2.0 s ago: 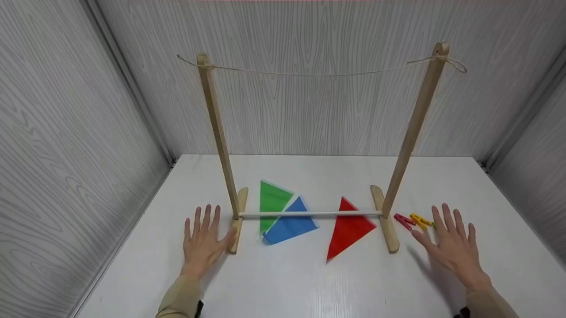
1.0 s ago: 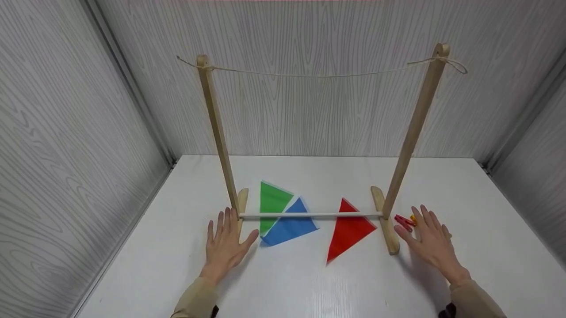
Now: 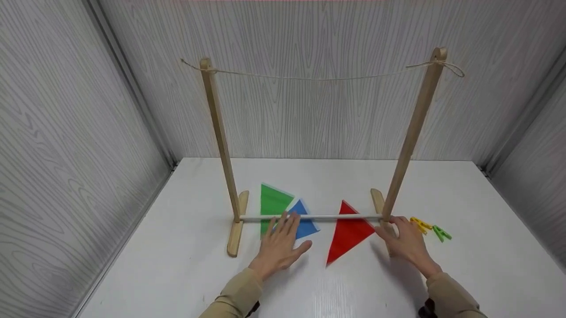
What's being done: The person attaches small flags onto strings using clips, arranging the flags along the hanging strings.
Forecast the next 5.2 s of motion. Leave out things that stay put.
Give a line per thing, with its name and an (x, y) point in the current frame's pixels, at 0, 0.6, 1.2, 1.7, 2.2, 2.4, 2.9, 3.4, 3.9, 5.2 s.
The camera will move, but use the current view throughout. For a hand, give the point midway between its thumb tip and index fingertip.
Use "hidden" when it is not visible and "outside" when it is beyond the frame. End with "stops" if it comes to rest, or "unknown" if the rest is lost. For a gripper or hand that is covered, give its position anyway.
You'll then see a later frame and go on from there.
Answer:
red triangular flag: (348, 231) (348, 231) (349, 232) (348, 232) (348, 234) (347, 235) (348, 238) (350, 239) (354, 243) (356, 239)
left hand: (300, 224) (326, 228) (333, 241) unknown
right hand: (377, 219) (367, 220) (364, 221) (364, 221) (364, 222) (364, 222) (362, 225) (362, 228) (364, 227) (353, 219)

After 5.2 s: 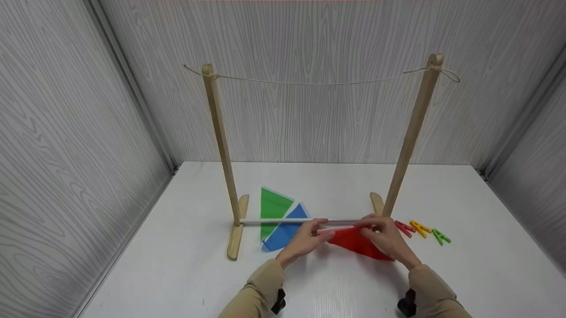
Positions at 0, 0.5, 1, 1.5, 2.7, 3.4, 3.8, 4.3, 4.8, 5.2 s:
red triangular flag: (356, 242) (356, 243) (356, 248) (350, 243) (346, 243) (346, 243) (346, 244) (346, 243) (346, 242) (345, 238)
green clothespin: (440, 237) (440, 237) (440, 237) (440, 237) (440, 237) (441, 236) (440, 236) (439, 230) (435, 221) (429, 212)
right hand: (352, 222) (352, 222) (354, 218) (373, 213) (440, 231) (440, 236) (441, 235) (438, 228) (433, 219) (432, 206)

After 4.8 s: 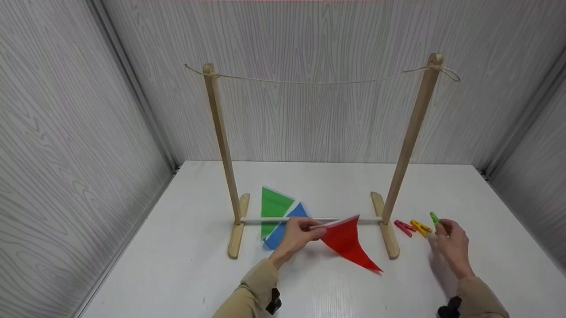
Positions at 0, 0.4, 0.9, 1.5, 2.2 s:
red triangular flag: (347, 241) (345, 237) (341, 227) (336, 218) (327, 194)
green clothespin: (435, 220) (429, 211) (424, 198) (425, 182) (426, 146)
left hand: (322, 223) (322, 218) (319, 208) (319, 195) (313, 171)
right hand: (434, 219) (433, 205) (431, 189) (430, 170) (432, 132)

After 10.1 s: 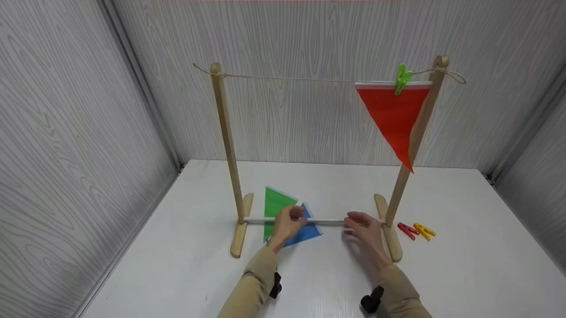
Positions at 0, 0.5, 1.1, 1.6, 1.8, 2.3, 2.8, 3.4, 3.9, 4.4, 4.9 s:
blue triangular flag: (303, 231) (303, 231) (306, 229) (310, 232) (312, 236) (312, 239) (313, 242) (313, 245) stops
left hand: (301, 211) (300, 222) (298, 229) (303, 232) (303, 230) (304, 232) (309, 234) (308, 234) (309, 234) (307, 235) (304, 236)
right hand: (343, 212) (334, 220) (333, 223) (331, 225) (331, 225) (330, 226) (330, 227) (328, 228) (326, 229) (324, 232) (323, 234)

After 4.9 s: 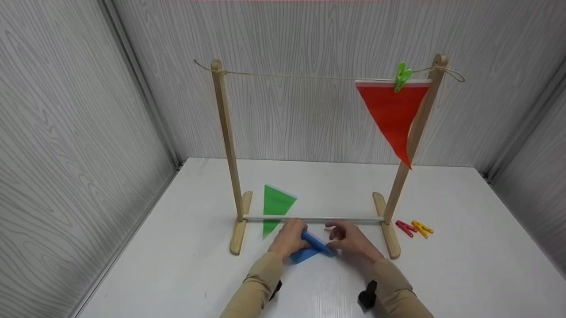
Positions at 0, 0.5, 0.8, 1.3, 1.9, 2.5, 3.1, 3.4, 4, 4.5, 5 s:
blue triangular flag: (313, 245) (314, 245) (315, 245) (317, 245) (322, 249) (324, 242) (329, 241) stops
left hand: (303, 233) (304, 233) (306, 234) (307, 231) (309, 220) (306, 212) (305, 216) stops
right hand: (322, 231) (324, 232) (325, 232) (326, 229) (328, 217) (331, 207) (338, 210) (367, 208) (421, 222) (424, 225) (423, 226)

